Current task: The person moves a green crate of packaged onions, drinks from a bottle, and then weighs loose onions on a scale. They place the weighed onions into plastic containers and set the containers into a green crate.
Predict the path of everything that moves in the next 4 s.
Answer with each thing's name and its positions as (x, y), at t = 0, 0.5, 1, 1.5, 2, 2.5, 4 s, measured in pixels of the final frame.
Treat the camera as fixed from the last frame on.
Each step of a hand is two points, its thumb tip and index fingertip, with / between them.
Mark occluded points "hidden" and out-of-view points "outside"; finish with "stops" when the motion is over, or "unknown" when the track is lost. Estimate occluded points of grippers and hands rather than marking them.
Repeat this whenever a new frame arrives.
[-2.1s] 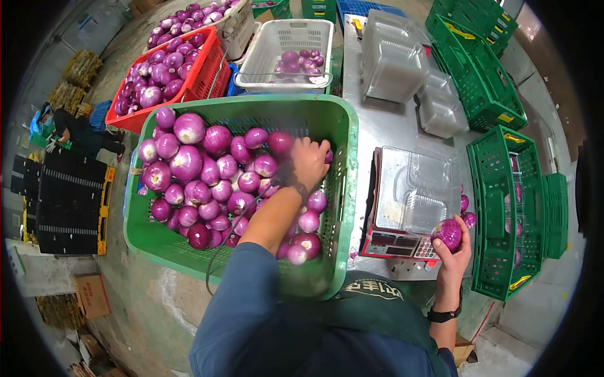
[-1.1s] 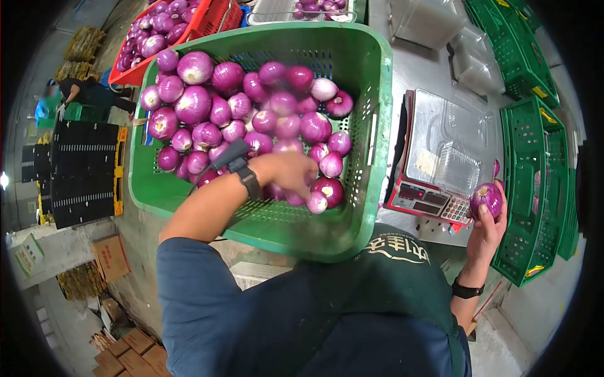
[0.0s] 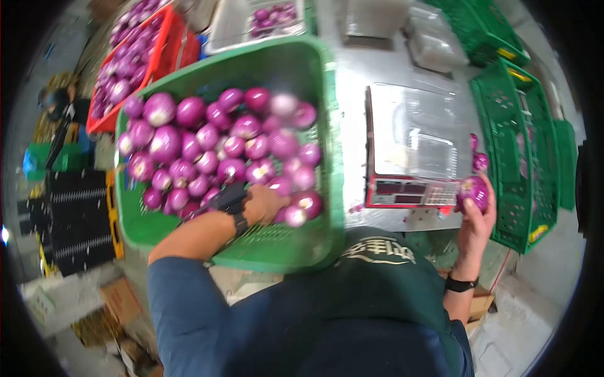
red onion: (473, 194) (477, 167) (459, 165) (461, 169) (460, 169) (460, 169) (539, 118)
red onion: hidden (251, 154) (464, 166) (460, 150) (456, 150) (456, 150) (531, 105)
small red onion: hidden (234, 202) (451, 207) (445, 186) (439, 170) (439, 170) (532, 119)
clear plastic clamshell container: (434, 137) (434, 137) (434, 137) (434, 137) (434, 137) (454, 156) (534, 111)
left hand: (272, 218)/(282, 203) (256, 179)/(253, 134) (476, 178)/(458, 137) (455, 167)/(463, 141) (411, 176)/(402, 161) (424, 190)/(420, 180) (333, 217)/(321, 220)
right hand: (467, 200)/(479, 174) (467, 177)/(483, 151) (472, 180)/(480, 153) (476, 182)/(481, 157) (480, 124)/(477, 116) (489, 181)/(490, 148) (545, 114)/(547, 124)

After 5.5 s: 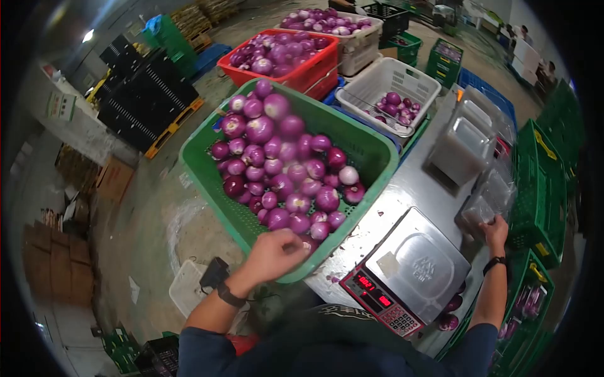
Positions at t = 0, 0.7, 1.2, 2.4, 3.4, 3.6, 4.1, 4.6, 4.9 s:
large red onion: (260, 130) (263, 125) (259, 123) (415, 274) (407, 275) (407, 275) (469, 290) (516, 337) (514, 334)
clear plastic clamshell container: (486, 205) (429, 264) (428, 268) (428, 268) (412, 271) (412, 273) (473, 283) (517, 336) (513, 334)
left hand: (305, 252)/(299, 246) (274, 129)/(248, 120) (243, 108)/(264, 112) (362, 300)/(360, 294) (386, 281)/(390, 273) (385, 278)/(384, 277) (434, 319)/(436, 310) (383, 284)/(383, 277) (325, 250)/(321, 248)
right hand: (485, 223)/(492, 225) (383, 299)/(400, 287) (395, 282)/(407, 275) (400, 285)/(433, 269) (438, 309)/(456, 288) (424, 321)/(440, 302) (493, 309)/(506, 300) (527, 343)/(525, 354) (526, 335)/(526, 346)

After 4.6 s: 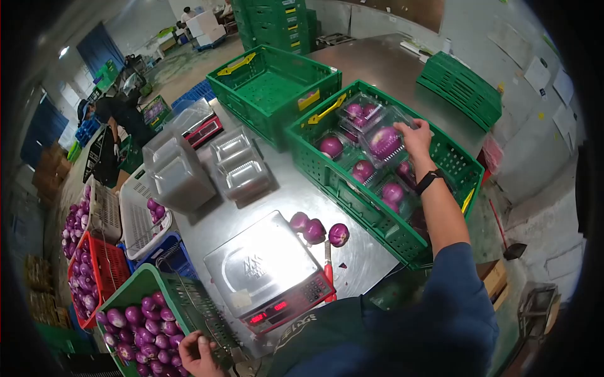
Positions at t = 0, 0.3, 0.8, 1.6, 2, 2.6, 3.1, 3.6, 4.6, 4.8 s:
red onion: (125, 351) (125, 351) (125, 351) (125, 351) (124, 349) (124, 346) (179, 342) (239, 281) (260, 274) (258, 276)
clear plastic clamshell container: hidden hidden hidden (230, 174) (228, 206) (254, 260) stops
left hand: (201, 338)/(197, 335) (183, 356)/(183, 357) (179, 371)/(177, 373) (141, 371)/(138, 374) (130, 347)/(116, 354) (122, 352)/(114, 338) (154, 334)/(166, 320) (141, 346)/(142, 344) (143, 357)/(139, 356) (147, 356)/(138, 352)
right hand: (397, 124)/(415, 121) (393, 123)/(410, 118) (351, 117)/(356, 105) (239, 188)/(243, 184) (246, 236)/(248, 229) (211, 327)/(198, 311) (176, 363)/(144, 341) (231, 303)/(227, 267) (251, 293)/(248, 263) (250, 291)/(245, 265)

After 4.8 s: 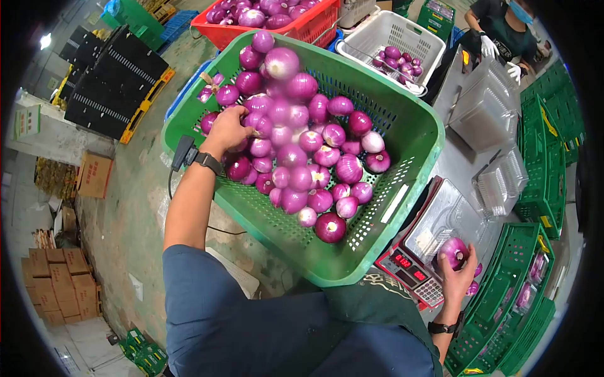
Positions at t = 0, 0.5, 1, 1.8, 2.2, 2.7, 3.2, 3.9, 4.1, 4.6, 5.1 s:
red onion: (293, 200) (293, 200) hidden hidden hidden hidden hidden (403, 196) (444, 261) (484, 289) (486, 285)
left hand: (251, 129)/(245, 113) (320, 165)/(323, 152) (335, 181)/(344, 167) (329, 232)/(340, 219) (308, 229)/(318, 221) (326, 196)/(331, 188) (321, 210)/(325, 193) (393, 227)/(417, 171) (432, 293)/(457, 229) (441, 296)/(451, 264) (458, 280)/(472, 255)
right hand: (447, 258)/(471, 245) (462, 257)/(473, 251) (466, 270)/(475, 265) (466, 273)/(475, 268) (472, 282)/(478, 280) (464, 284)/(467, 282) (469, 277)/(472, 275) (459, 273)/(470, 265) (432, 298)/(474, 264) (470, 292)/(493, 280) (473, 291)/(496, 276)

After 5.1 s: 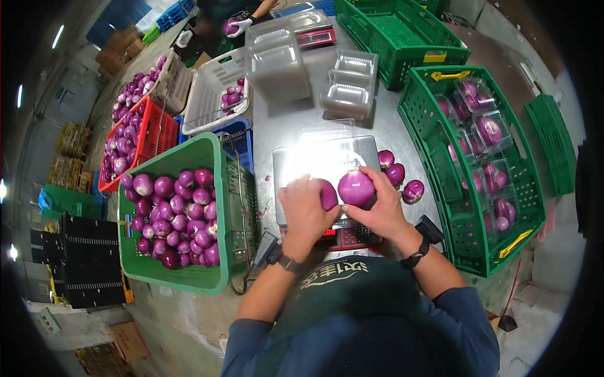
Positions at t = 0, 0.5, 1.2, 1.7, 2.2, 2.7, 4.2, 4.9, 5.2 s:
red onion: (323, 195) (311, 208) (309, 203) (312, 204) (499, 157) hidden hidden hidden hidden
red onion: (356, 188) (335, 192) (335, 194) (340, 177) (518, 142) (514, 173) hidden hidden hidden
clear plastic clamshell container: (332, 172) (332, 172) (323, 192) (325, 189) (502, 147) (512, 173) hidden hidden hidden
red onion: (228, 207) (228, 207) (228, 207) (228, 207) (228, 207) (228, 207) (228, 207) (225, 202) (190, 197)
clear plastic clamshell container: hidden hidden hidden hidden hidden hidden (345, 91) (332, 159) (332, 173)
left hand: (337, 209)/(322, 181) (321, 215)/(302, 188) (291, 238)/(292, 233) (305, 237)/(296, 235) (327, 232)/(322, 227) (335, 231)/(330, 228) (190, 223)/(186, 214) (221, 208)/(219, 195) (183, 205)/(189, 186)
right hand: (348, 207)/(362, 170) (333, 202)/(341, 175) (368, 224)/(350, 184) (358, 208)/(367, 175) (514, 153)/(529, 152) (501, 167)/(520, 166) (337, 102)/(345, 102) (332, 191)/(340, 183) (279, 218)/(277, 190)

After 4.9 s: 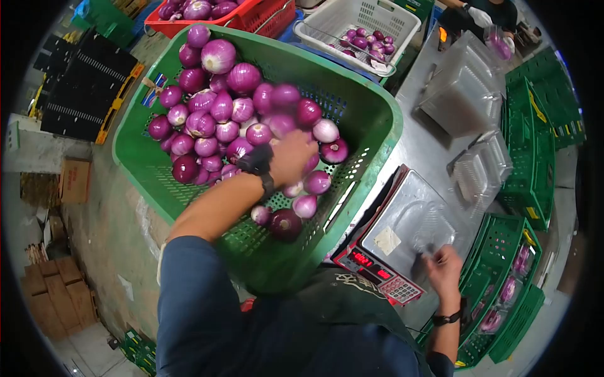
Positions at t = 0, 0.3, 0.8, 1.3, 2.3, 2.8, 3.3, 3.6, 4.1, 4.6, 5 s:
red onion: (307, 158) (299, 147) (432, 244) (427, 254) (421, 259) (421, 259) (421, 259) (424, 260) (418, 262) stops
red onion: (334, 151) (334, 151) (336, 150) (338, 150) (349, 181) (360, 218) (457, 290) (454, 284) (442, 270) stops
clear plastic clamshell container: (439, 224) (428, 235) stops
left hand: (303, 165)/(312, 150) (297, 164)/(313, 133) (354, 176)/(347, 178) (346, 156)/(323, 145) (326, 164)/(322, 153) (363, 263)/(365, 183) (420, 293)/(431, 267) (427, 285)/(437, 259) (416, 283)/(432, 254) (403, 281)/(406, 252) (390, 277)/(387, 249)
right hand: (425, 258)/(437, 261) (396, 272)/(418, 248) (399, 265)/(459, 222) (410, 263)/(445, 246) (450, 280)/(465, 275) (434, 295)/(454, 277) (445, 304)/(476, 284) (444, 299)/(473, 279) (435, 284)/(462, 268) (450, 278)/(454, 272) (477, 263)/(485, 258)

